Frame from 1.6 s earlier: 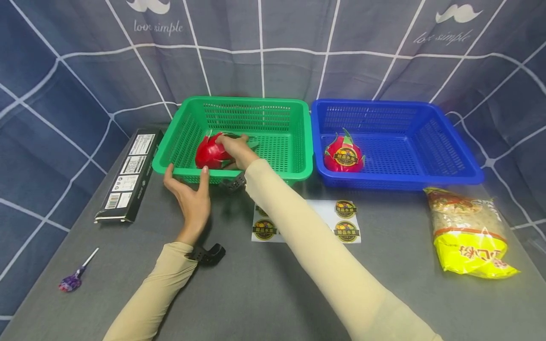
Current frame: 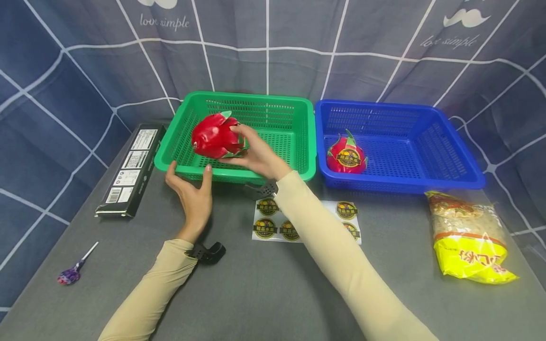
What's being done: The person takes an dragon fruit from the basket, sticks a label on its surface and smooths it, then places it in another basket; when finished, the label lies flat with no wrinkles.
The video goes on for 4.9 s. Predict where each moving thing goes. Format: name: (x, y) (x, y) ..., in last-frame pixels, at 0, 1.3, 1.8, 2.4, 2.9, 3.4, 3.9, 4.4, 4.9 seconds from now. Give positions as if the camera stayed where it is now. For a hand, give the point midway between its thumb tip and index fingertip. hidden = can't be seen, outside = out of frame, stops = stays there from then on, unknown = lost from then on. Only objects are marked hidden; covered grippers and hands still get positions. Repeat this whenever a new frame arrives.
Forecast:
red dragon fruit with green tips: (217, 136) (284, 237) (305, 289) (310, 300) (313, 299) (323, 298) stops
left hand: (186, 164) (187, 163) (187, 162) (187, 163) (187, 162) (186, 163) (199, 169) (265, 202) (279, 220)
right hand: (225, 127) (299, 227) (320, 279) (325, 286) (327, 276) (338, 277) (349, 264) (359, 224) (355, 208)

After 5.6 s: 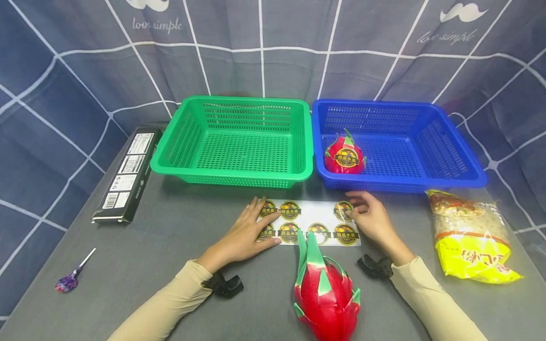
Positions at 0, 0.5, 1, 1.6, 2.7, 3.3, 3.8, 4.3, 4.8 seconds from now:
red dragon fruit with green tips: (327, 300) (327, 300) (327, 300) (327, 300) (327, 302) (324, 298) (314, 274) (296, 241) (296, 241)
round black and gold label: (344, 211) (344, 213) (345, 214) (339, 222) (330, 273) (327, 277) (329, 268) (330, 255) (328, 258)
right hand: (349, 205) (345, 211) (347, 213) (338, 219) (326, 267) (322, 270) (323, 258) (322, 247) (313, 256)

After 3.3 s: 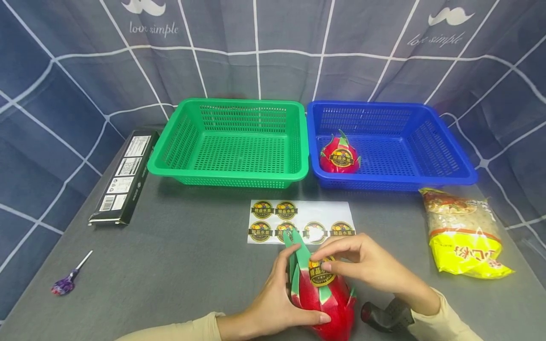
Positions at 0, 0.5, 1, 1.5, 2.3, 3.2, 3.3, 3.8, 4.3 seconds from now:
red dragon fruit with green tips: (321, 296) (311, 272) (293, 240) (293, 240) (291, 239) (290, 234) (291, 234) (294, 241) (293, 241)
round black and gold label: (322, 272) (324, 263) (325, 251) (322, 255) (319, 252) (313, 242) (314, 244) (317, 253) (316, 247)
left hand: (312, 278) (298, 252) (280, 225) (277, 223) (274, 224) (269, 223) (270, 224) (274, 230) (273, 229)
right hand: (318, 267) (319, 255) (317, 245) (309, 254) (304, 249) (310, 230) (310, 231) (304, 237) (306, 233)

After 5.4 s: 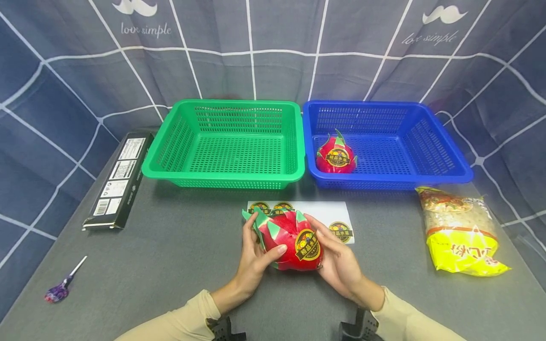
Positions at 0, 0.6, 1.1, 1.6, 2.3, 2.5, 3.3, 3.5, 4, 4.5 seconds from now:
red dragon fruit with green tips: (292, 241) (294, 246) (296, 262) (297, 271) (300, 268) (304, 262) (389, 174) (401, 158) (395, 138) (383, 153)
round black and gold label: (308, 245) (310, 252) (312, 284) (311, 303) (311, 299) (316, 294) (392, 200) (401, 180) (393, 154) (385, 162)
left hand: (269, 229) (272, 232) (283, 241) (290, 252) (282, 243) (278, 240) (278, 215) (301, 199) (323, 165) (323, 159)
right hand: (308, 224) (308, 225) (295, 249) (291, 272) (296, 262) (304, 254) (404, 166) (418, 146) (406, 124) (386, 135)

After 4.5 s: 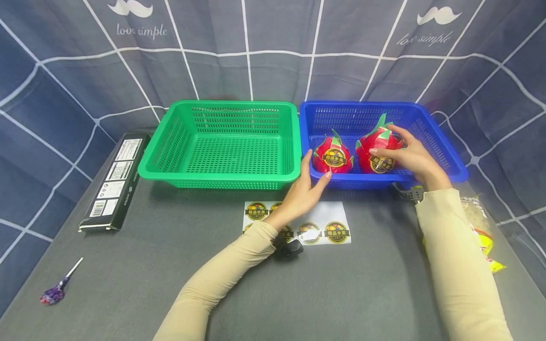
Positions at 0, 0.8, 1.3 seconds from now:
right hand: (382, 135) (374, 143) (376, 139)

